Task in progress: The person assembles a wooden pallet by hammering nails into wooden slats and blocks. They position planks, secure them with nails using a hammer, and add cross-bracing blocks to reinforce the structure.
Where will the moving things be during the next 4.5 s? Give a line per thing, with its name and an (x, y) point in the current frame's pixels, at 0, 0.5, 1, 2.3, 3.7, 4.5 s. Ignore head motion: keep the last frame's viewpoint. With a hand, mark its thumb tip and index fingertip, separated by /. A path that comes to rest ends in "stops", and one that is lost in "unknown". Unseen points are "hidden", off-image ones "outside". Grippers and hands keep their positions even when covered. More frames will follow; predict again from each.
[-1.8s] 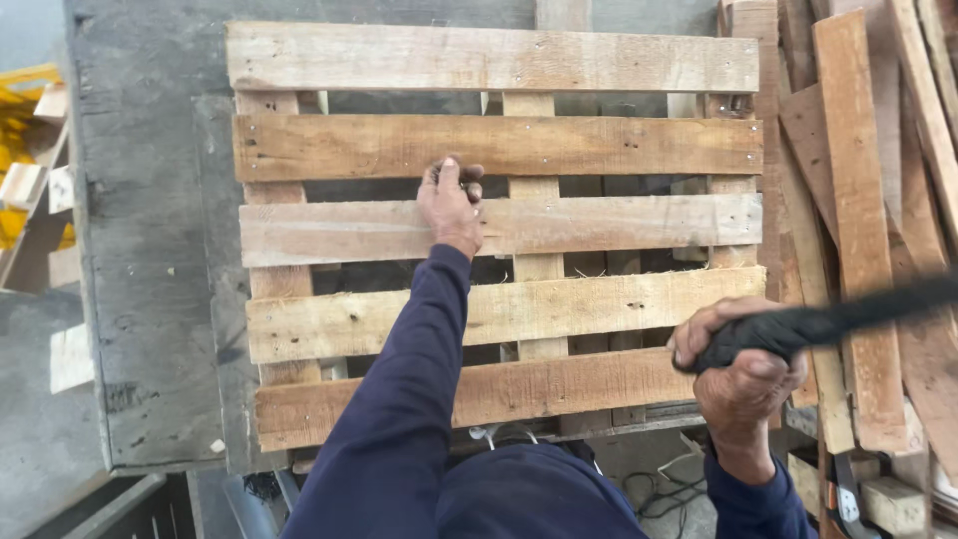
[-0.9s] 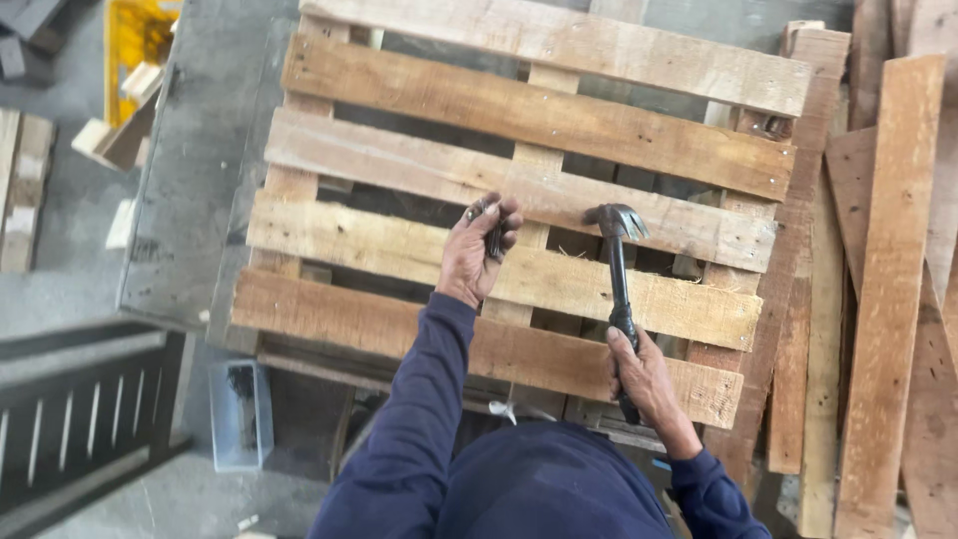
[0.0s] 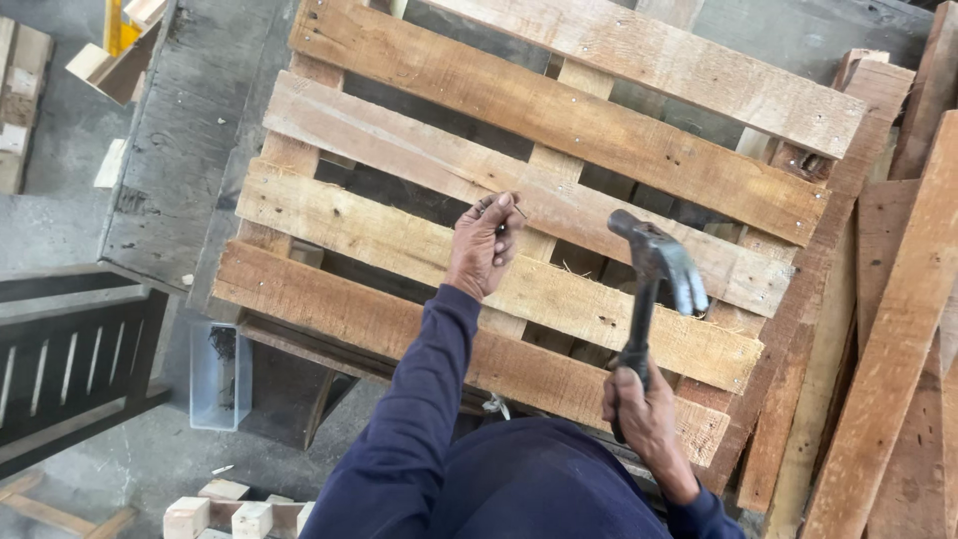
claw hammer with black handle: (641, 317) (623, 296) (613, 297) (870, 304) (599, 261) (521, 381)
bunch of dark nails: (498, 225) (490, 199) (507, 205) (456, 201) (436, 244) (488, 239)
left hand: (503, 196)/(512, 199) (514, 196)/(510, 180) (528, 207)/(527, 193) (456, 177)/(460, 171) (440, 222)/(441, 228) (512, 251)/(512, 244)
right hand: (620, 360)/(608, 360) (621, 344)/(612, 353) (605, 344)/(603, 355) (780, 379)/(752, 325) (593, 336)/(596, 330) (491, 414)/(483, 419)

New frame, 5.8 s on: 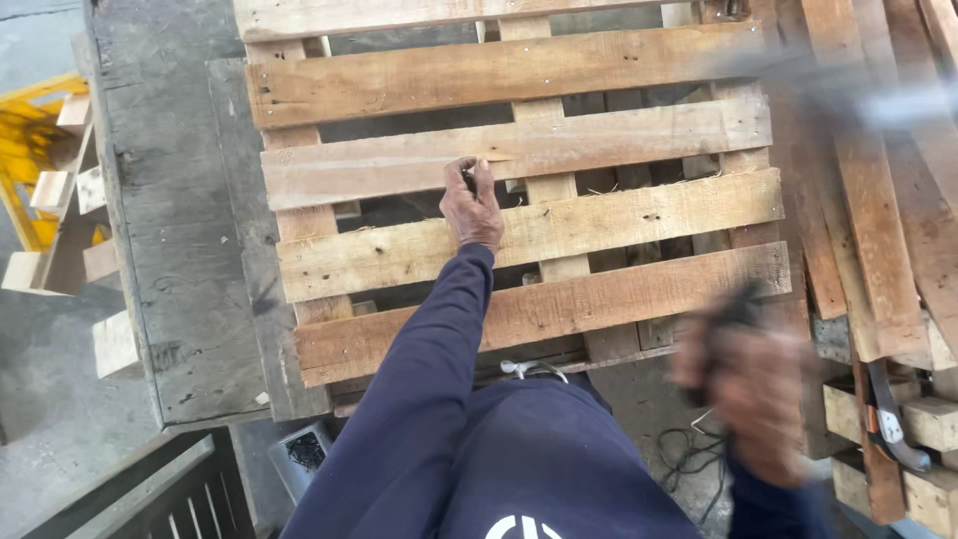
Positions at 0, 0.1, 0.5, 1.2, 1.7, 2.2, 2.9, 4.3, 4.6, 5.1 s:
claw hammer with black handle: (778, 225) (758, 229) (690, 244) (699, 286) (681, 306) (678, 306) (669, 307) outside (652, 295) (664, 357)
bunch of dark nails: (470, 180) (473, 181) (467, 174) (512, 217) (551, 271) (541, 255) (561, 256) (493, 245) (487, 244) (523, 314)
left hand: (481, 162)/(475, 163) (480, 168)/(474, 165) (475, 172)/(473, 162) (510, 187)/(505, 194) (551, 232)/(553, 241) (570, 246)/(557, 235) (586, 249)/(580, 239) (497, 241)/(486, 232) (491, 235)/(488, 229) (509, 288)/(517, 282)
right hand: (713, 331)/(686, 341) (846, 371)/(784, 354) (689, 313)/(666, 323) (669, 342)/(656, 344) (677, 352)/(663, 364) (688, 346)/(680, 359) (679, 347)/(672, 353) (923, 336)/(853, 310) (665, 322)/(661, 337) (671, 392)/(666, 405)

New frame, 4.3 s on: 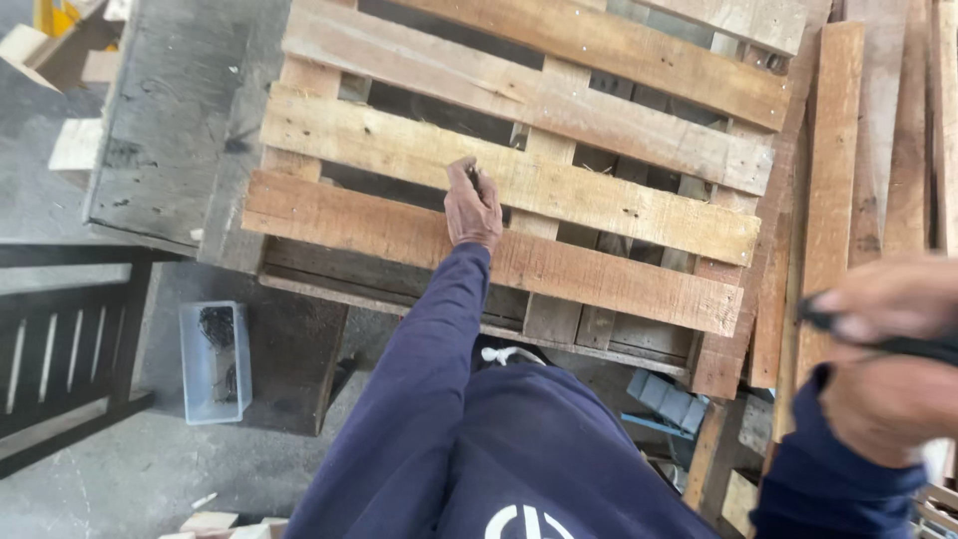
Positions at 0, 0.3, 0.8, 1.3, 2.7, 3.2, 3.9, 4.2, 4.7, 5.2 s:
claw hammer with black handle: (906, 338) (605, 282) (597, 355) (527, 322) (527, 312) (672, 496) (503, 329) (652, 363) (539, 313) (777, 347)
bunch of dark nails: (474, 178) (470, 175) (476, 246) (464, 239) (485, 211) (451, 180) (433, 180) (435, 170) (435, 173) (481, 214)
left hand: (479, 176)/(473, 164) (476, 167)/(476, 163) (471, 215)/(481, 212) (471, 210)/(479, 214) (507, 226)/(510, 218) (476, 173)/(462, 192) (445, 151)/(454, 175) (443, 157)/(450, 177) (452, 160)/(449, 180) (478, 180)/(488, 208)
right hand: (826, 342)/(774, 311) (607, 309)/(599, 328) (590, 388)/(582, 402) (514, 357)/(502, 374) (490, 356)/(483, 365) (595, 457)/(573, 405) (507, 364)/(494, 376) (557, 385)/(552, 375) (523, 355)/(510, 372) (752, 370)/(748, 372)

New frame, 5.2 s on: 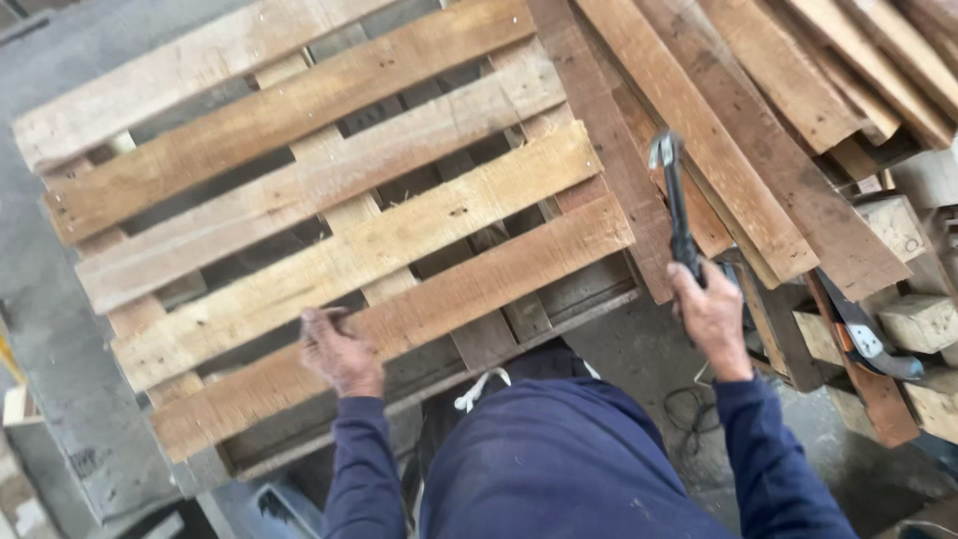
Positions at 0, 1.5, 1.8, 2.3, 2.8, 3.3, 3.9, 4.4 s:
claw hammer with black handle: (678, 222) (623, 256) stops
wooden pallet: (329, 177) (329, 177) (329, 177) (329, 177) (329, 177) (329, 177) (347, 172) (265, 227)
bunch of dark nails: (332, 323) (417, 442) outside outside hidden hidden hidden hidden
left hand: (304, 303)/(336, 312) (389, 443)/(402, 443) (343, 513)/(345, 492) (305, 512)/(304, 504) outside/(291, 522) (356, 436)/(322, 407) (350, 403)/(329, 351) outside/(190, 503)
right hand: (668, 260)/(674, 258) (400, 463)/(375, 458) outside outside (291, 524)/(292, 511) (449, 389)/(445, 378) (489, 318)/(479, 319) (529, 387)/(506, 395)

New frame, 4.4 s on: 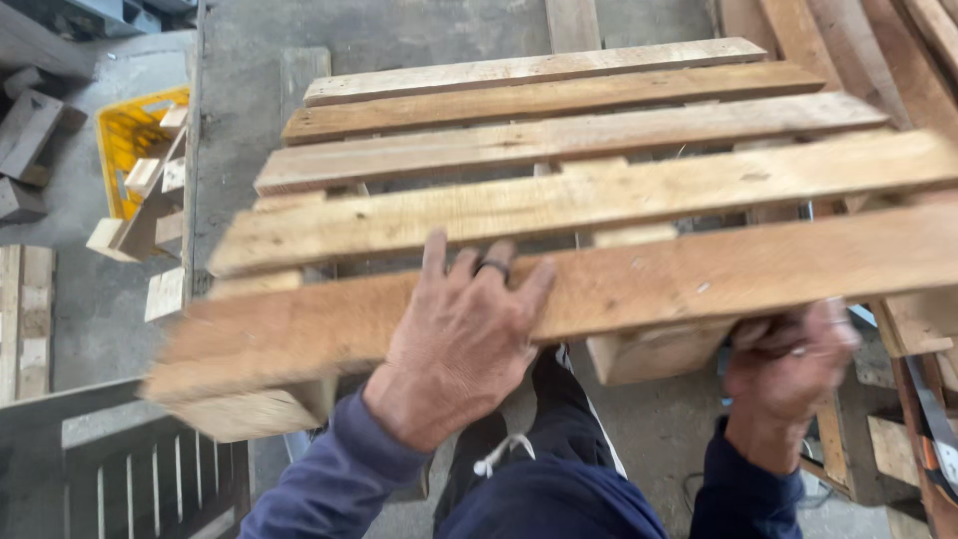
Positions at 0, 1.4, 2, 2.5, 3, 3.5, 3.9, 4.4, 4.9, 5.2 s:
wooden pallet: (561, 157) (481, 185) (445, 213) (474, 225) (506, 234) (493, 214) (485, 261) (479, 279) (500, 246) (494, 250)
left hand: (515, 326)/(539, 265) outside/(198, 1) (257, 220)/(248, 253) (278, 239)/(280, 269) (437, 349)/(441, 324) (530, 395)/(501, 352) (518, 362)/(470, 335) (519, 360)/(471, 336) (520, 362)/(474, 338) (529, 358)/(479, 333)
right hand: (826, 302)/(778, 317) (589, 85)/(599, 82) (443, 365)/(452, 323) (474, 392)/(484, 364) (562, 379)/(568, 363) (603, 430)/(615, 365) (610, 447)/(605, 371) (625, 439)/(608, 369) stops

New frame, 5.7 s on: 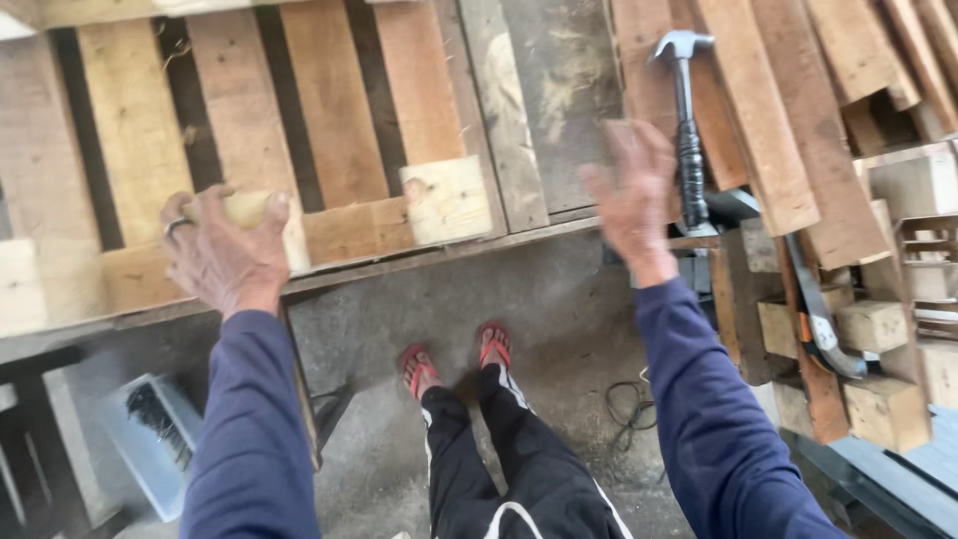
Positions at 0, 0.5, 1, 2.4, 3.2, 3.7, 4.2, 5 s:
claw hammer with black handle: (687, 127) (678, 128) (459, 402) (419, 284) (439, 317) (410, 291) (393, 285) (185, 409)
wooden pallet: (239, 105) (227, 162) (215, 187) (180, 171) (186, 166) (169, 152) (162, 151) (56, 165)
left hand: (284, 198)/(227, 188) (205, 188)/(208, 203) (197, 179)/(209, 198) (195, 187)/(208, 201) (195, 194)/(206, 198) (187, 191)/(195, 192) (184, 194)/(192, 201) outside
right hand: (583, 173)/(612, 124) (669, 179)/(670, 183) (471, 407)/(472, 390) (424, 319)/(425, 335) (424, 367)/(418, 363) (400, 367)/(391, 363) (407, 311)/(411, 328) (214, 415)/(240, 387)

